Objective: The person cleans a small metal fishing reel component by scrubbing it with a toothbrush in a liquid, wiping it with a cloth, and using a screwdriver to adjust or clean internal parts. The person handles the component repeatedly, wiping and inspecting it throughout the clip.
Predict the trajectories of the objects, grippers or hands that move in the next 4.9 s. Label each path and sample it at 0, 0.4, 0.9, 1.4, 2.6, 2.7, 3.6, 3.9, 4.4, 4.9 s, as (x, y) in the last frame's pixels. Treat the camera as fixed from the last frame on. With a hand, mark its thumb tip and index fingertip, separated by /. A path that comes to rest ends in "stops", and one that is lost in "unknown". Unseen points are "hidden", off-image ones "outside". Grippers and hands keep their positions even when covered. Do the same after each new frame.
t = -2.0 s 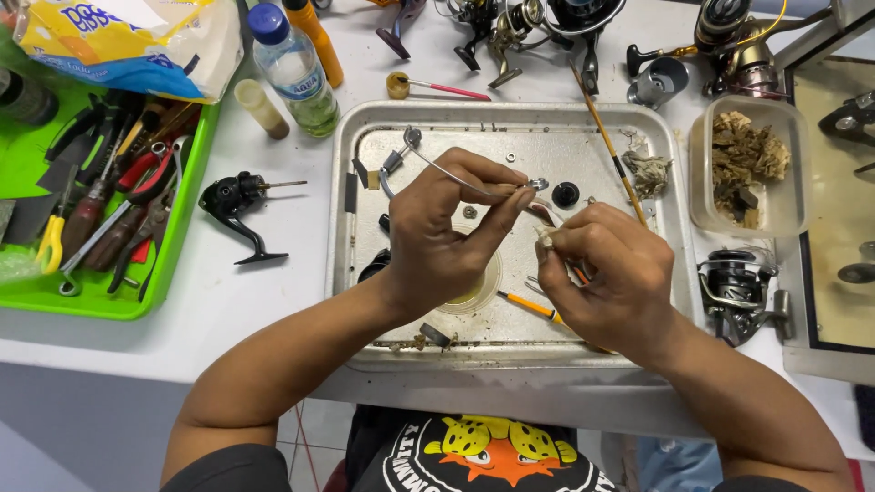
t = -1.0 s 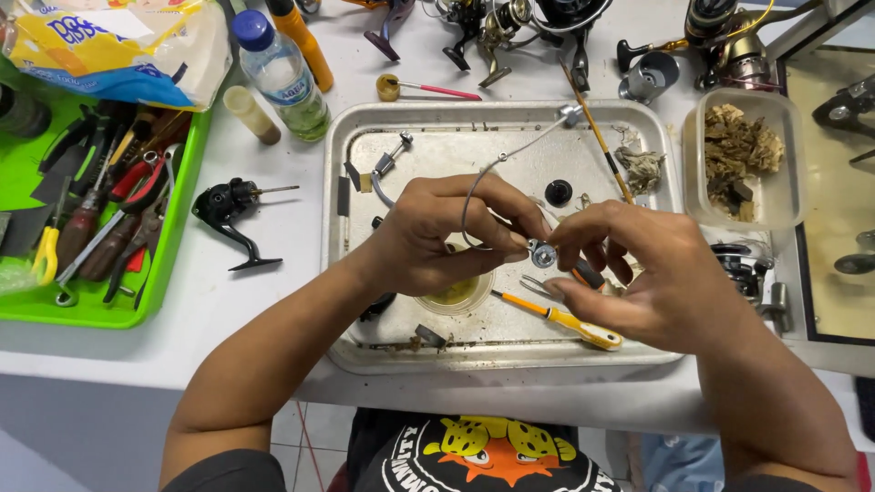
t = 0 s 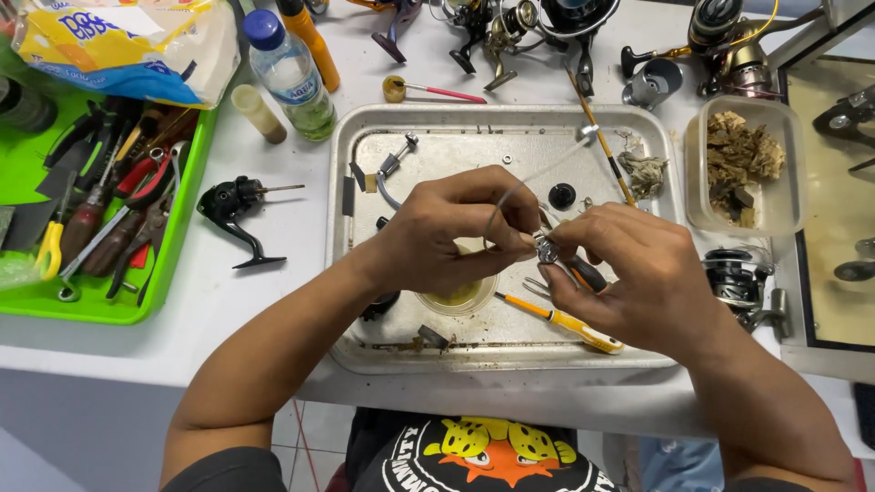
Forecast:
silver reel bail wire with chrome bracket: (520, 243) (519, 224) (551, 229) (532, 234) (532, 244) (535, 254) (544, 260) (546, 250) (548, 238) (549, 230)
left hand: (530, 252)/(519, 250) (517, 229)/(514, 221) (524, 247)/(513, 254) (523, 229)/(491, 249) (521, 258)/(539, 221) (503, 248)/(540, 222) (526, 257)/(517, 258) (520, 248)/(514, 251) (518, 226)/(522, 237) (516, 215)/(514, 229)
right hand: (544, 259)/(555, 246) (549, 244)/(556, 234) (532, 263)/(545, 273) (545, 259)/(523, 261) (543, 266)/(540, 255) (538, 269)/(540, 255) (545, 282)/(536, 300) (548, 264)/(523, 253) (543, 243)/(560, 233) (550, 241)/(550, 228)

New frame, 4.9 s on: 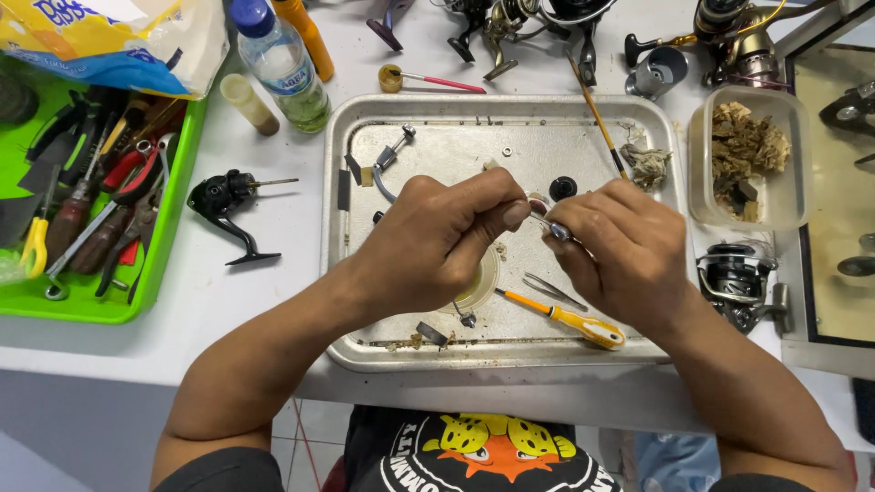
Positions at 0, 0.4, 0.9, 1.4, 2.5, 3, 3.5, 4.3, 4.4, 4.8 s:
silver reel bail wire with chrome bracket: (552, 227) (552, 231) (565, 245) (575, 262) (571, 271) (554, 239) (556, 243) (548, 236) stops
left hand: (519, 212)/(517, 226) (520, 212)/(517, 230) (528, 241)/(517, 241) (538, 279)/(537, 283) (535, 265)/(544, 260) (519, 217)/(533, 226) (515, 211)/(527, 235) (506, 203)/(515, 228) stops
right hand: (554, 238)/(553, 225) (549, 233)/(571, 214) (541, 278)/(558, 224) (557, 283)/(570, 241) (552, 267)/(587, 265) (581, 245)/(554, 247) (618, 222)/(553, 238) (581, 241)/(567, 233) (571, 247)/(569, 222) (539, 253)/(573, 218)

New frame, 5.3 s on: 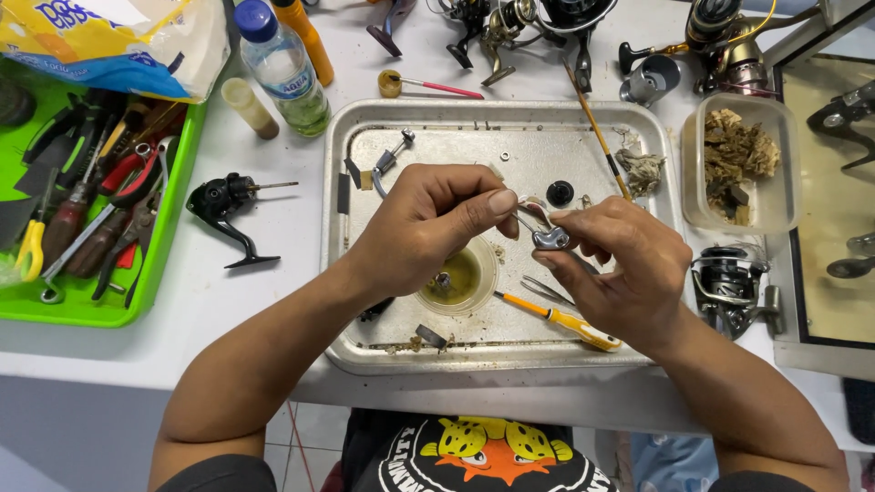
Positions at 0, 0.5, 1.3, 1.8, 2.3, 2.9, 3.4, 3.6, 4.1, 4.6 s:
silver reel bail wire with chrome bracket: (545, 238) (535, 225) (540, 244) (545, 247) (542, 227) (533, 219) (470, 204) (456, 209) (452, 204) (480, 172)
black and orange screwdriver: (585, 268) (585, 268) (585, 268) (585, 268) (585, 268) (585, 268) (568, 259) (560, 256) (680, 304) (714, 280)
crumpled white tissue: hidden hidden hidden hidden (634, 301) (641, 287) (642, 287) (642, 287) (643, 288) (675, 244)
left hand: (511, 200)/(517, 230) (530, 235)/(525, 247) (534, 241)/(501, 259) (539, 232)/(530, 257) (540, 244)/(538, 249) (527, 242)/(529, 229) (454, 221)/(466, 215) (435, 214)/(445, 227) (445, 219)/(456, 215) (477, 188)/(484, 192)
right hand: (538, 257)/(559, 222) (531, 243)/(540, 203) (533, 257)/(545, 222) (546, 249)/(538, 233) (601, 262)/(616, 212) (648, 291)/(669, 301) (568, 270)/(590, 251) (565, 264)/(587, 246) (668, 313)/(682, 275) (696, 277)/(698, 249)

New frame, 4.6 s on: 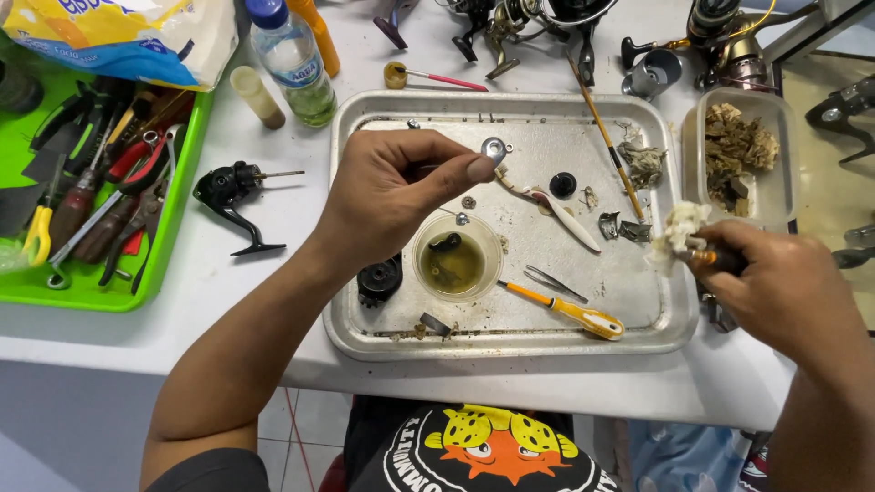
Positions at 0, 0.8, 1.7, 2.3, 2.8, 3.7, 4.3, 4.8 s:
silver reel bail wire with chrome bracket: (489, 153) (527, 97) (526, 102) (535, 118) (545, 125) (552, 146) (526, 198) (529, 257)
black and orange screwdriver: (716, 258) (652, 176) (631, 181) (609, 186) (598, 189) (643, 254) (689, 188) (597, 154)
crumpled white tissue: (675, 235) (554, 157) (544, 171) (545, 178) (543, 183) (604, 259) (601, 235) (601, 235)
left hand: (487, 168)/(492, 173) (535, 166)/(541, 101) (534, 177)/(532, 108) (520, 193)/(535, 118) (510, 188)/(540, 126) (543, 161)/(543, 169) (522, 226)/(524, 221) (514, 276)/(525, 261)
right hand: (696, 267)/(699, 240) (573, 190)/(591, 161) (568, 186)/(576, 176) (559, 193)/(569, 180) (553, 192)/(570, 196) (630, 276)/(631, 259) (637, 230)/(626, 196) (633, 239)/(613, 209)

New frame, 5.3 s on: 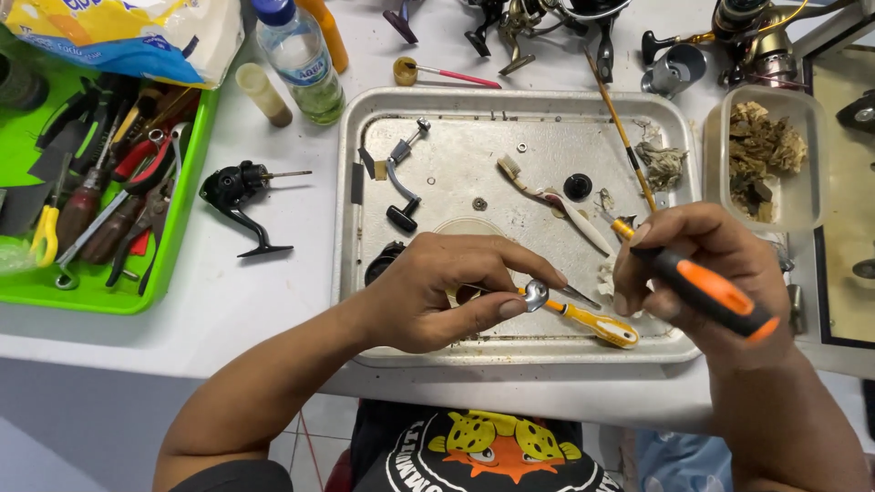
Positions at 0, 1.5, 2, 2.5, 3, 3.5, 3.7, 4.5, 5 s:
silver reel bail wire with chrome bracket: (532, 297) (521, 334) (518, 340) (516, 347) (513, 353) (513, 354) (513, 354) (512, 360) (531, 327)
black and orange screwdriver: (690, 280) (635, 322) (630, 322) (625, 323) (621, 323) (620, 325) (619, 323) (615, 332) (648, 309)
left hand: (523, 301)/(513, 314) (506, 341)/(500, 342) (505, 344)/(496, 346) (503, 347)/(499, 352) (500, 348)/(502, 354) (499, 350)/(499, 355) (500, 349)/(500, 355) (501, 352)/(519, 357) (510, 334)/(522, 323)
right hand: (654, 305)/(652, 245) (582, 339)/(567, 328) (580, 343)/(564, 333) (575, 346)/(565, 340) (571, 352)/(562, 345) (573, 355)/(560, 347) (573, 352)/(558, 351) (563, 366)/(553, 366) (597, 317)/(565, 293)

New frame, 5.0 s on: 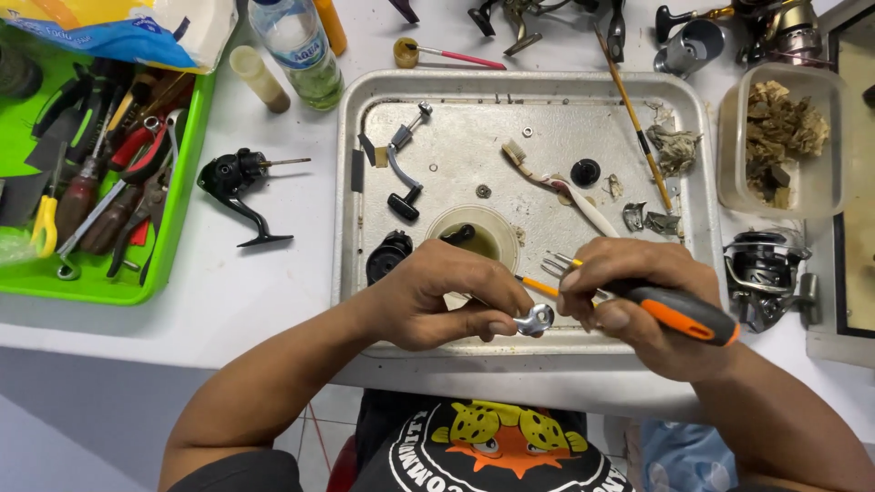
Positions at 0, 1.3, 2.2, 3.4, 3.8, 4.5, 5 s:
silver reel bail wire with chrome bracket: (533, 321) (534, 291) (529, 312) (530, 321) (529, 321) (519, 322) (512, 346)
black and orange screwdriver: (656, 303) (642, 241) (683, 283) (630, 291) (627, 284) (656, 233) (542, 246)
left hand: (511, 329)/(524, 317) (522, 297)/(565, 303) (527, 319)/(548, 321) (536, 338)/(539, 325) (535, 336)/(540, 324) (524, 337)/(522, 330) (512, 362)/(513, 356)
right hand: (602, 311)/(569, 286) (587, 250)/(594, 230) (618, 301)/(602, 285) (558, 317)/(561, 307) (553, 312)/(556, 304) (598, 228)/(578, 209) (506, 245)/(510, 226)

